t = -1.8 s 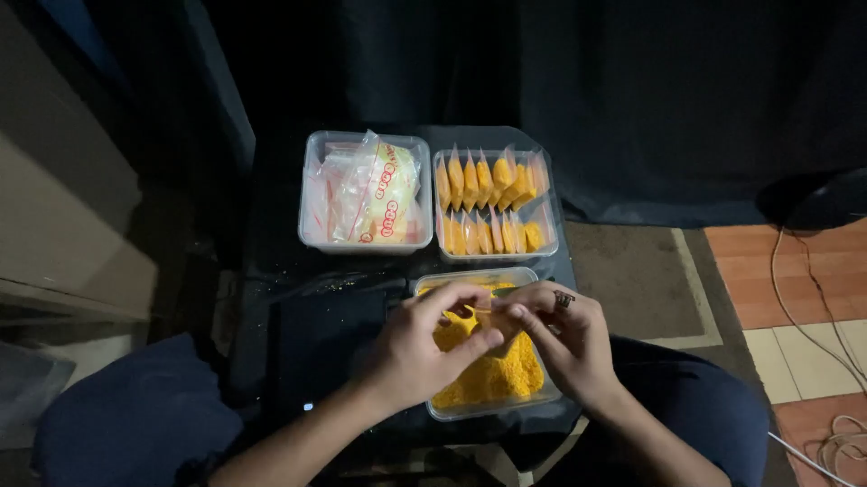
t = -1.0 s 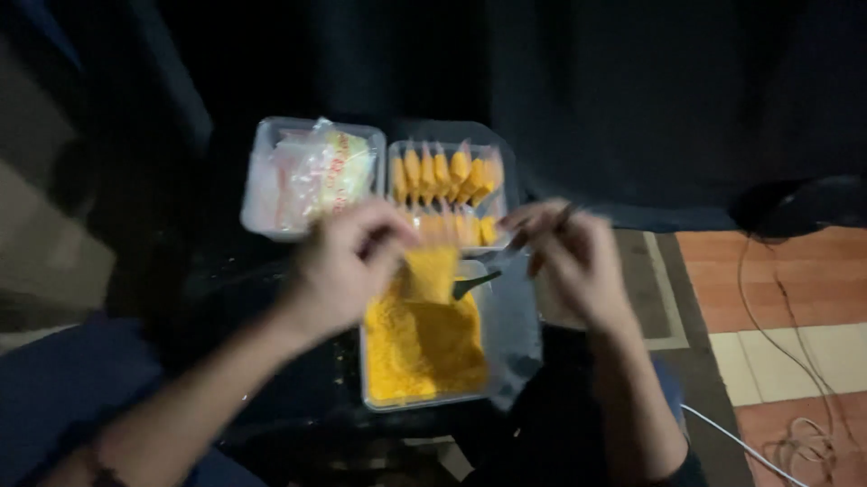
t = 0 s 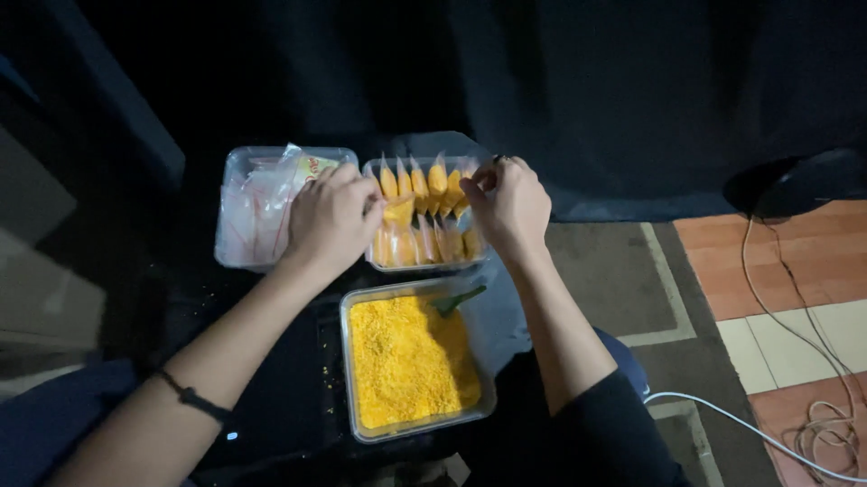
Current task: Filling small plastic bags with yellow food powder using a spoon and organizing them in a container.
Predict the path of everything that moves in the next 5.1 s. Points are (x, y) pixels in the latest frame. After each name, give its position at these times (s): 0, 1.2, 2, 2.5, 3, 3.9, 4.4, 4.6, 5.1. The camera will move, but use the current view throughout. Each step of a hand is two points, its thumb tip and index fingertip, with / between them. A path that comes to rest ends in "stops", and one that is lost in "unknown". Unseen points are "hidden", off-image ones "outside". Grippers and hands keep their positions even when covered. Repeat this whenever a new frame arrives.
small zip bag of yellow powder: (397, 212) (370, 210) (382, 203) (406, 205) (442, 193) (507, 171) (460, 195) (456, 199) (460, 189)
small zip bag of yellow powder: (471, 188) (471, 188) (497, 159) (455, 251) (417, 300) stops
left hand: (378, 205)/(374, 207) (335, 286)/(336, 280) (384, 214)/(383, 192) (396, 207)/(388, 203) (438, 174)/(427, 174) (462, 179)/(458, 183) (459, 168)/(462, 181) (448, 176)/(457, 179) (449, 214)/(461, 145)
right hand: (467, 182)/(478, 183) (481, 160)/(484, 185) (532, 143)/(525, 145) (469, 224)/(462, 215) (450, 230)/(458, 226) (527, 161)/(531, 164) (464, 164)/(483, 184) (466, 187)/(483, 185) (466, 202)/(486, 167)

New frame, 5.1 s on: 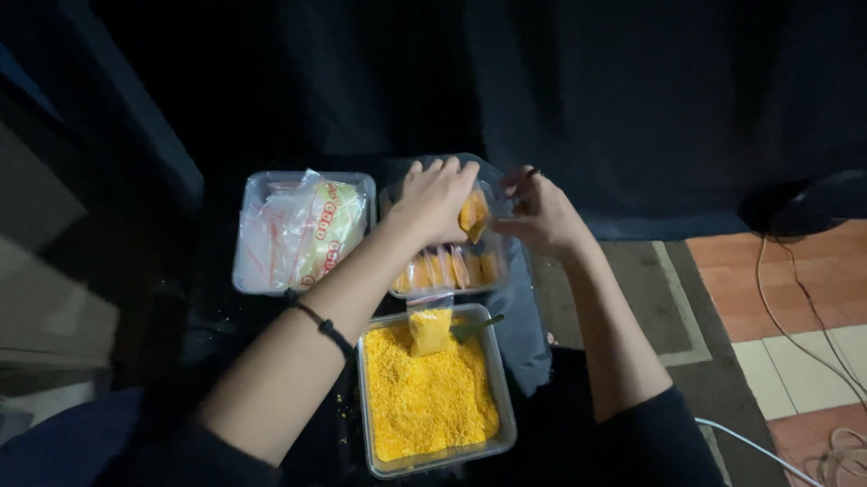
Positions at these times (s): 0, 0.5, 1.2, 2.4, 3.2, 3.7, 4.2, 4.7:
small zip bag of yellow powder: (431, 327) (431, 327) (431, 327) (428, 329) (415, 323) (412, 343) (409, 330) (414, 335)
left hand: (461, 237)/(475, 170) (456, 227)/(473, 171) (460, 234)/(475, 170) (403, 322)/(402, 319) (398, 340)/(392, 339) (388, 340)/(368, 346) (394, 351)/(383, 353) (411, 357)/(397, 316)
right hand: (480, 228)/(500, 192) (464, 231)/(486, 185) (464, 228)/(480, 189) (406, 358)/(402, 319) (407, 330)/(413, 338) (399, 347)/(412, 359) (384, 332)/(389, 337) (412, 321)/(413, 335)

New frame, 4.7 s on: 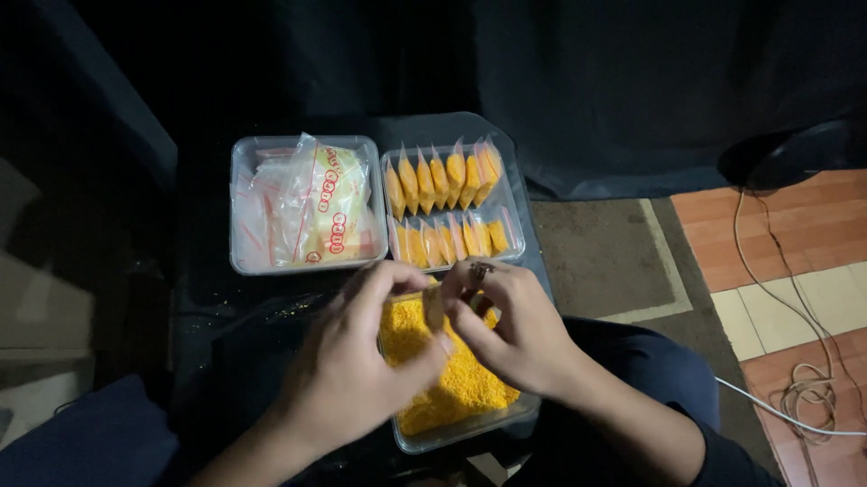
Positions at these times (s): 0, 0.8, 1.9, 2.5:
small zip bag of yellow powder: (433, 311) (413, 301) (399, 326) (406, 318)
dark green plastic spoon: (486, 298) (486, 298) (452, 314) (459, 311)
left hand: (445, 340)/(425, 296) (411, 318)/(424, 283) (396, 370)/(389, 302) (414, 357)/(401, 307)
right hand: (443, 301)/(443, 316) (518, 255)/(529, 237) (463, 309)/(452, 298) (481, 278)/(470, 289)

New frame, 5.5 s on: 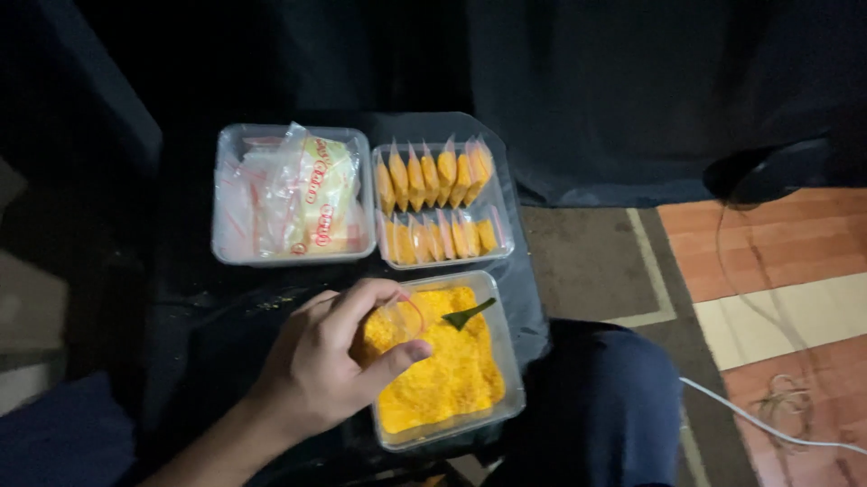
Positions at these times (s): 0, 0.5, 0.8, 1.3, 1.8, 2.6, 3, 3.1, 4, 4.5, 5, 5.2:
small zip bag of yellow powder: (393, 325) (367, 307) (369, 309) (399, 317) (420, 321) (424, 327) (413, 312) (411, 312) (469, 294) (458, 292) stops
dark green plastic spoon: (466, 314) (466, 314) (465, 306) (441, 326) (499, 290) (496, 282) (471, 301) (466, 306) (424, 339) stops
left hand: (429, 348)/(409, 301) (396, 336)/(378, 295) (398, 336)/(379, 292) (425, 335)/(402, 291) (446, 346)/(422, 309) (455, 354)/(435, 310) (439, 339)/(421, 294) (439, 336)/(418, 293) (367, 452)/(244, 429) (379, 447)/(313, 387) (354, 396)/(315, 336) (331, 411)/(301, 355)
right hand: (866, 401)/(852, 378) (482, 307)/(484, 281) (495, 302)/(481, 303) (459, 304)/(449, 316) (534, 245)/(515, 266) (546, 271)/(527, 281) (454, 321)/(457, 341) (451, 329)/(468, 331) (460, 322)/(458, 261) (446, 321)/(436, 266) stops

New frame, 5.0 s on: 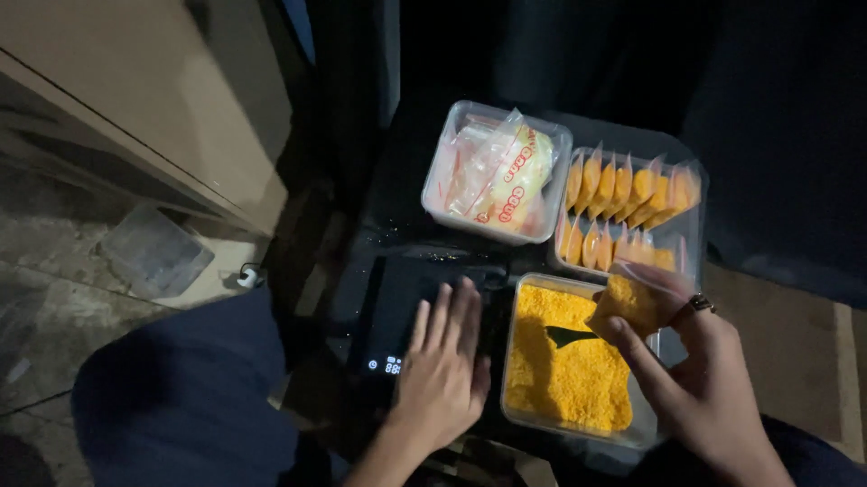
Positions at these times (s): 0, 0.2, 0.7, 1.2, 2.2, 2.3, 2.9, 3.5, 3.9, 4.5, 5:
left hand: (485, 354)/(473, 290) (465, 358)/(457, 301) (469, 459)/(472, 426) (441, 401)/(421, 405) (435, 390)/(453, 378) (436, 392)/(451, 378) (434, 390)/(451, 379) (451, 406)/(457, 398) (469, 412)/(482, 401) (438, 408)/(452, 380) (438, 407)/(452, 378)

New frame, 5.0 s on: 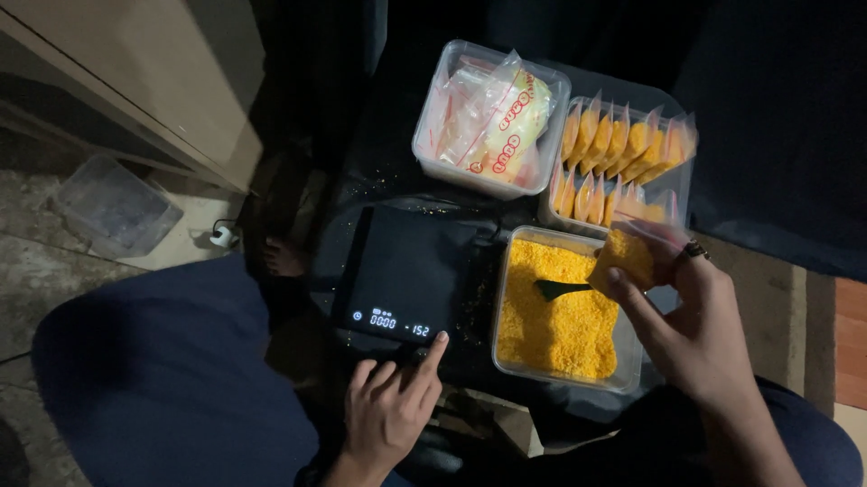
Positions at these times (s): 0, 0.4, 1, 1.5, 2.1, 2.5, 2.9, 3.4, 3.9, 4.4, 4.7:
small zip bag of yellow powder: (633, 254) (629, 258) (631, 261) (613, 273) (598, 243) (549, 219) (555, 237) (576, 265) (573, 282) stops
dark green plastic spoon: (561, 288) (561, 288) (561, 288) (561, 288) (561, 288) (556, 288) (552, 283) (643, 280) (643, 289) (582, 304) (609, 294)
left hand: (429, 366)/(444, 337) (428, 365)/(444, 337) (431, 368)/(444, 339) (561, 358)/(523, 266) (621, 249)/(617, 216) (555, 222)/(565, 205) (560, 218)/(578, 213) (616, 288)/(607, 252) (610, 314)/(607, 267) (601, 315)/(599, 274) (602, 317)/(601, 278)
right hand: (613, 282)/(620, 227) (609, 280)/(618, 229) (612, 283)/(618, 229) (582, 303)/(590, 256) (652, 293)/(663, 261) (584, 287)/(571, 277) (586, 276)/(571, 271) (716, 257)/(690, 259) (715, 293)/(693, 285) (614, 294)/(601, 287) (656, 272)/(635, 278)

